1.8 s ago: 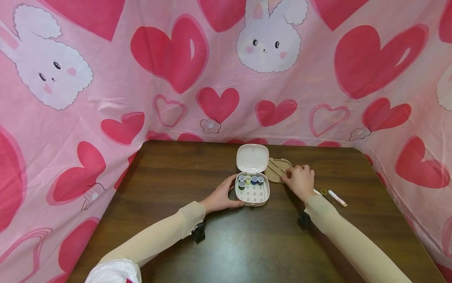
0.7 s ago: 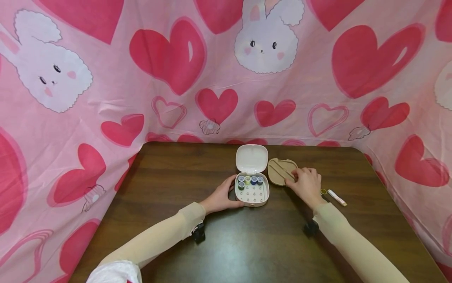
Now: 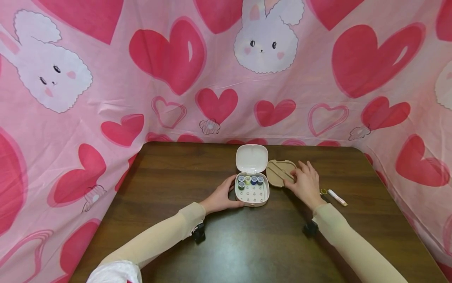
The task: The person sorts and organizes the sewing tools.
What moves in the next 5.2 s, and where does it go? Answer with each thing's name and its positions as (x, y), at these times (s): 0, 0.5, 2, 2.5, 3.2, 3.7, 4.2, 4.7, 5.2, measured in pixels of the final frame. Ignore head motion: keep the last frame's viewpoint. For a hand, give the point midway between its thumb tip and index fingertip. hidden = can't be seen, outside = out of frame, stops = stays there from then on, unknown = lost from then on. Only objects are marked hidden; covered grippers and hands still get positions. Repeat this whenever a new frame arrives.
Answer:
tan plastic insert tray: (281, 173) (284, 173) (281, 178) (277, 181) (268, 185) (259, 186) (252, 187) stops
right hand: (290, 179) (293, 180) (291, 186) (286, 189) (278, 193) (269, 193) (262, 193) stops

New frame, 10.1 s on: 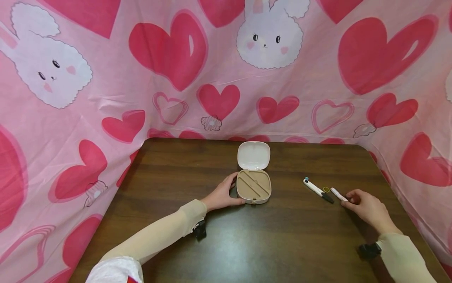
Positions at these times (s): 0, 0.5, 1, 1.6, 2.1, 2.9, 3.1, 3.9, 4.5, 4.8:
small white tube-shaped sewing tool: (340, 196) (340, 196) (340, 192) (335, 184) (321, 181) (305, 180) (300, 180) (290, 180) (276, 177) (272, 177)
right hand: (349, 202) (350, 203) (350, 197) (346, 190) (333, 186) (315, 185) (310, 185) (300, 185) (285, 181) (280, 181)

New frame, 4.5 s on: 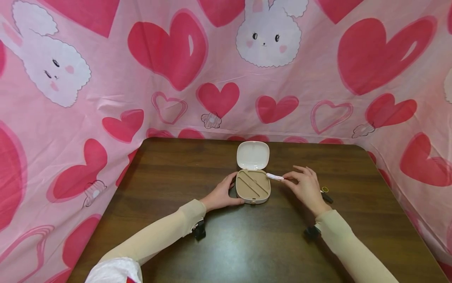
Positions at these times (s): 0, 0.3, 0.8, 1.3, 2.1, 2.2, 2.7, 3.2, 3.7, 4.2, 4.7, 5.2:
small white tube-shaped sewing tool: (275, 177) (271, 176) (264, 175) (259, 174) stops
right hand: (284, 181) (279, 180) (272, 178) (267, 177) (264, 177) (265, 177) (265, 179) (267, 177) (271, 177) (282, 177) (293, 179) (306, 184)

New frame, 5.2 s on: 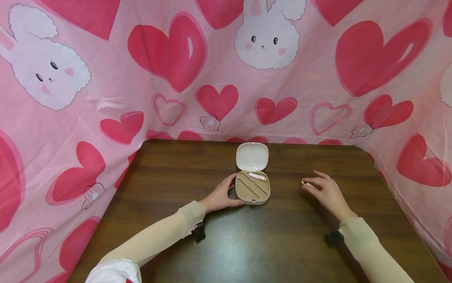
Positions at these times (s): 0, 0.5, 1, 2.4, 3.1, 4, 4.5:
gold ring thimble: hidden hidden hidden (324, 189) (323, 189) (313, 187) (306, 185)
right hand: (305, 185) (317, 190) (325, 192) (326, 192) (326, 191) (317, 188) (309, 188)

